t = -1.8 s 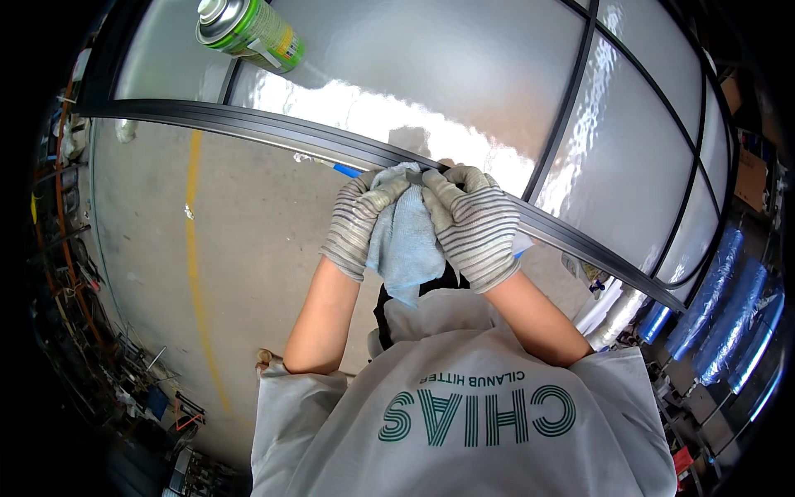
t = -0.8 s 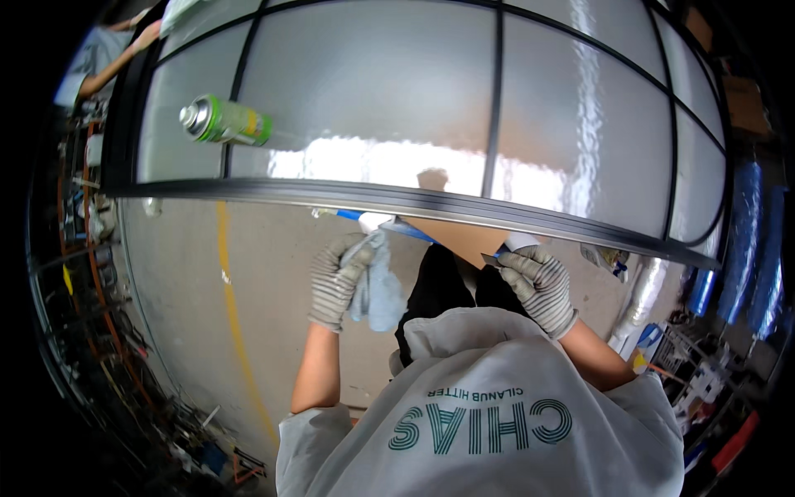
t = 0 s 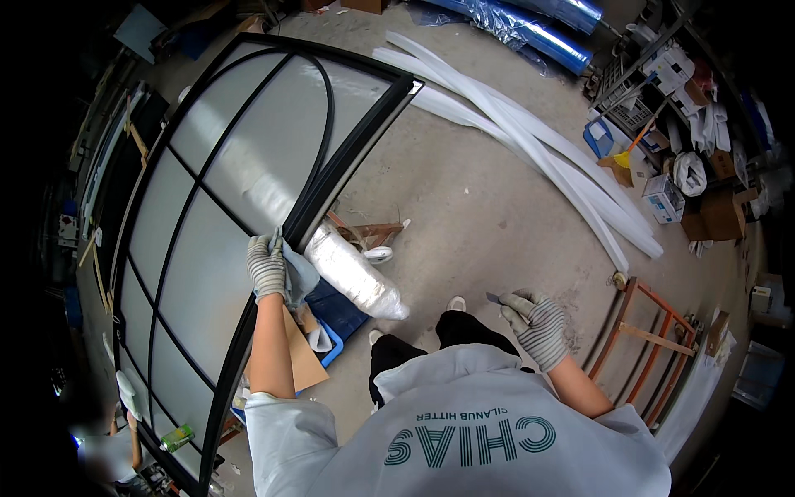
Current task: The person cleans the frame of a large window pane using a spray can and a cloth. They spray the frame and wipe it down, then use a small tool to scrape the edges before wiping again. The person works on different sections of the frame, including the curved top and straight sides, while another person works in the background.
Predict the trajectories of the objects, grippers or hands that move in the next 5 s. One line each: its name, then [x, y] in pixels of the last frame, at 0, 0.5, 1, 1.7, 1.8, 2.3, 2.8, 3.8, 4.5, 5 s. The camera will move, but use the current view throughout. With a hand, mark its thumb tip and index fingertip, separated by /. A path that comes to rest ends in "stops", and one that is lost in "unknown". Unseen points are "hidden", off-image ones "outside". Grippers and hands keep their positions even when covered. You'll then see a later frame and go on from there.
light blue cloth: [298, 273] [358, 181] [450, 118] [447, 90] [442, 88] [410, 133] [436, 103] [373, 190] [331, 259] [359, 192]
small metal scraper blade with green cord: [494, 299] [526, 182] [475, 73] [418, 81] [416, 82] [379, 120] [414, 89] [342, 170] [293, 246] [337, 178]
left hand: [277, 239]/[273, 238] [346, 146]/[338, 148] [430, 100]/[418, 102] [430, 88]/[415, 108] [425, 89]/[412, 108] [380, 137]/[380, 147] [417, 101]/[415, 113] [343, 194]/[344, 202] [294, 260]/[300, 264] [335, 191]/[339, 203]
right hand: [505, 309]/[505, 299] [540, 194]/[536, 183] [490, 75]/[484, 68] [432, 73]/[422, 73] [431, 75]/[420, 75] [391, 113]/[385, 112] [425, 81]/[415, 80] [354, 162]/[344, 160] [301, 238]/[297, 235] [346, 171]/[339, 169]

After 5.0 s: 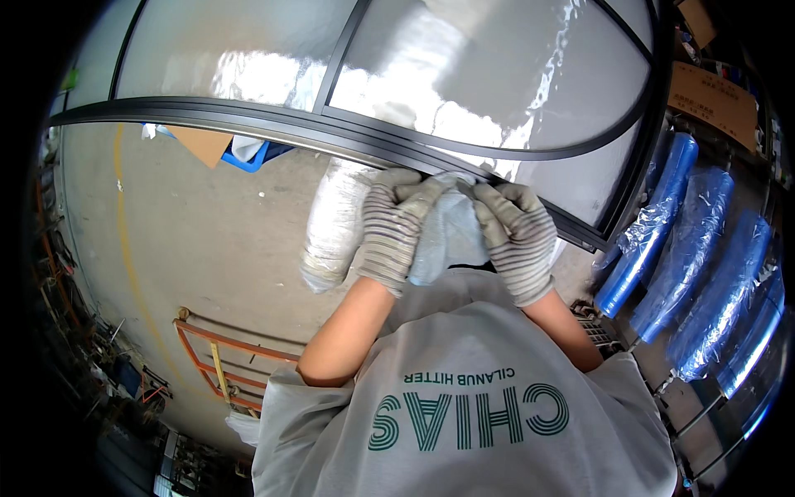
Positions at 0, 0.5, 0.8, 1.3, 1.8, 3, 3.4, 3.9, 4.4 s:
light blue cloth: [447, 230] [258, 185] [417, 255] [625, 268] [619, 186] [689, 21] [678, 9] [677, 15] [678, 86]
small metal scraper blade with green cord: [466, 189] [432, 191] [405, 194] [629, 237] [618, 152] [673, 1] outside outside [663, 58]
left hand: [443, 186]/[426, 185] [227, 131]/[231, 128] [414, 233]/[388, 199] [627, 257]/[626, 241] [618, 166]/[618, 152] [682, 11]/[674, 6] [676, 4]/outside [678, 11]/[663, 7] [669, 77]/[660, 77]
right hand: [477, 208]/[480, 191] [244, 132]/[255, 124] [428, 210]/[422, 190] [630, 251]/[634, 240] [621, 166]/[618, 152] [678, 8]/outside outside outside [670, 58]/[657, 51]

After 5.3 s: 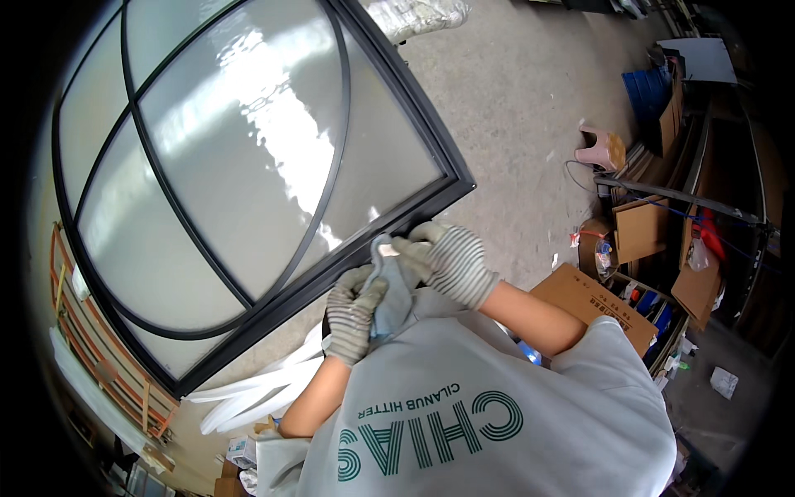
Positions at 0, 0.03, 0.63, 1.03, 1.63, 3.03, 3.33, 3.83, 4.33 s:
light blue cloth: [390, 288] [410, 275] [489, 190] [473, 145] [401, 33] [393, 17] [366, 3] [372, 7] outside
small metal scraper blade with green cord: [389, 250] [412, 234] [445, 165] [436, 121] [353, 16] [352, 6] outside [345, 0] [350, 7]
left hand: [385, 284]/[379, 272] [402, 272]/[395, 259] [473, 187]/[465, 184] [477, 157]/[448, 142] [394, 37]/[378, 34] [398, 12]/[380, 22] outside/[368, 6] [385, 5]/[367, 6] outside/[378, 6]
right hand: [406, 252]/[402, 240] [425, 242]/[419, 228] [470, 163]/[454, 160] [458, 125]/[447, 119] [373, 13]/[360, 13] outside outside outside outside/[339, 2]

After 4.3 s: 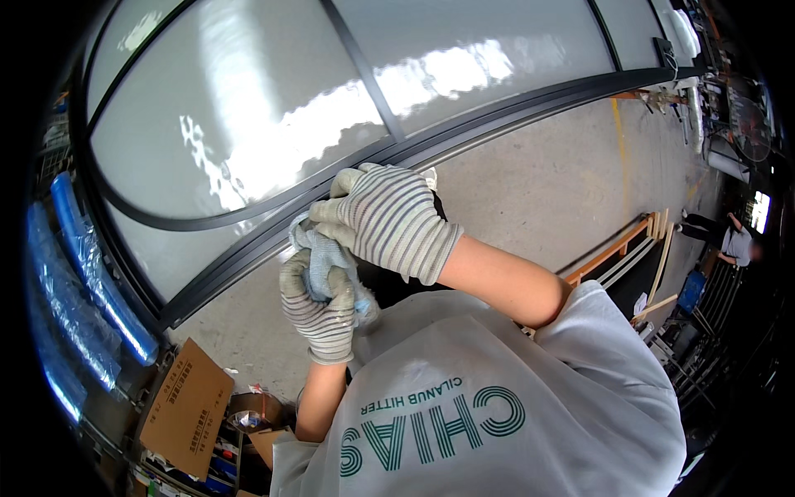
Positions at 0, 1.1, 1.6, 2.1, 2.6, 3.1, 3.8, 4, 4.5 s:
light blue cloth: [325, 261] [394, 230] [408, 220] [443, 195] [543, 141] [609, 116] [597, 77] [615, 82] [592, 21]
small metal scraper blade with green cord: [307, 224] [403, 173] [418, 172] [466, 149] [581, 103] [654, 83] [657, 165] [651, 172] [647, 117]
left hand: [342, 268]/[314, 255] [413, 236]/[384, 216] [414, 234]/[394, 197] [459, 209]/[446, 162] [573, 144]/[574, 102] [631, 118]/[640, 92] [613, 87]/[626, 71] [630, 88]/[648, 78] [639, 30]/[641, 8]
right hand: [331, 225]/[332, 205] [428, 176]/[417, 159] [441, 176]/[428, 162] [486, 158]/[480, 142] [591, 117]/[587, 103] [658, 92]/[656, 86] [657, 171]/[657, 166] [653, 179]/[646, 177] [649, 128]/[643, 116]

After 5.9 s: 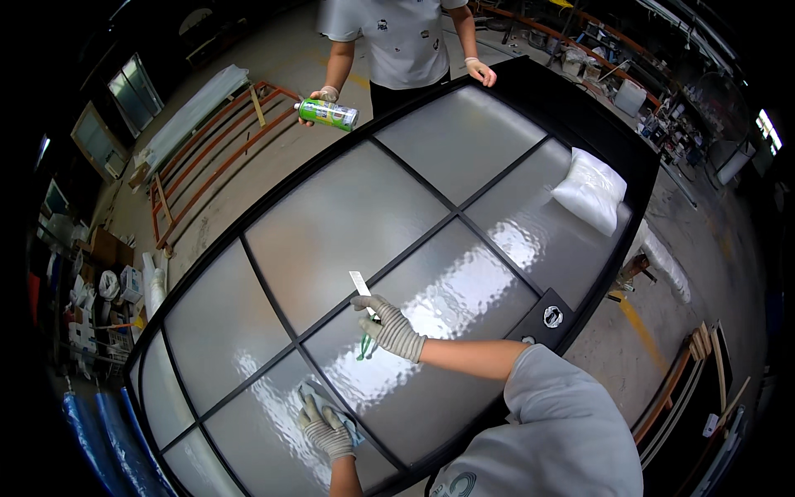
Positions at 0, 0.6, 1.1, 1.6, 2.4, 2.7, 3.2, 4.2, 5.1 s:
light blue cloth: [330, 410] [360, 391] [495, 301] [529, 170] stops
small metal scraper blade with green cord: [360, 286] [578, 379] [549, 227] [550, 114] [479, 88] [494, 92] [562, 104] [566, 238] [535, 243]
left hand: [327, 410]/[308, 397] [361, 395]/[343, 377] [525, 281]/[503, 257] [484, 160]/[455, 149] [444, 277]/[420, 262] stops
right hand: [363, 321]/[357, 301] [575, 403]/[570, 386] [565, 251]/[551, 238] [555, 124]/[546, 121] [481, 92]/[483, 96] [494, 96]/[492, 99] [567, 110]/[564, 112] [581, 242]/[579, 249] [547, 256]/[545, 260]

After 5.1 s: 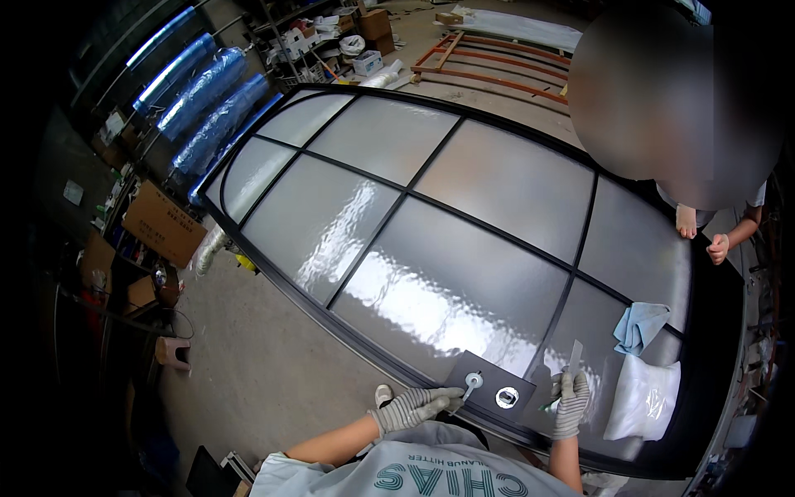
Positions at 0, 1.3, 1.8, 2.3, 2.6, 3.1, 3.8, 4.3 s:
small metal scraper blade with green cord: [575, 358] [246, 259] [253, 251] hidden hidden hidden hidden hidden
left hand: [444, 405]/[453, 388] [189, 350]/[196, 351] [194, 302]/[199, 308] [201, 269]/[206, 273] [191, 246]/[200, 250] [208, 188]/[219, 194] [209, 193]/[216, 197] [208, 194]/[215, 199]
right hand: [567, 375]/[563, 376] [243, 258]/[245, 260] [248, 251]/[256, 253] [229, 253]/[236, 245] [244, 232]/[256, 230] [221, 242]/[222, 243] [205, 233]/[205, 235] [208, 227]/[208, 228]

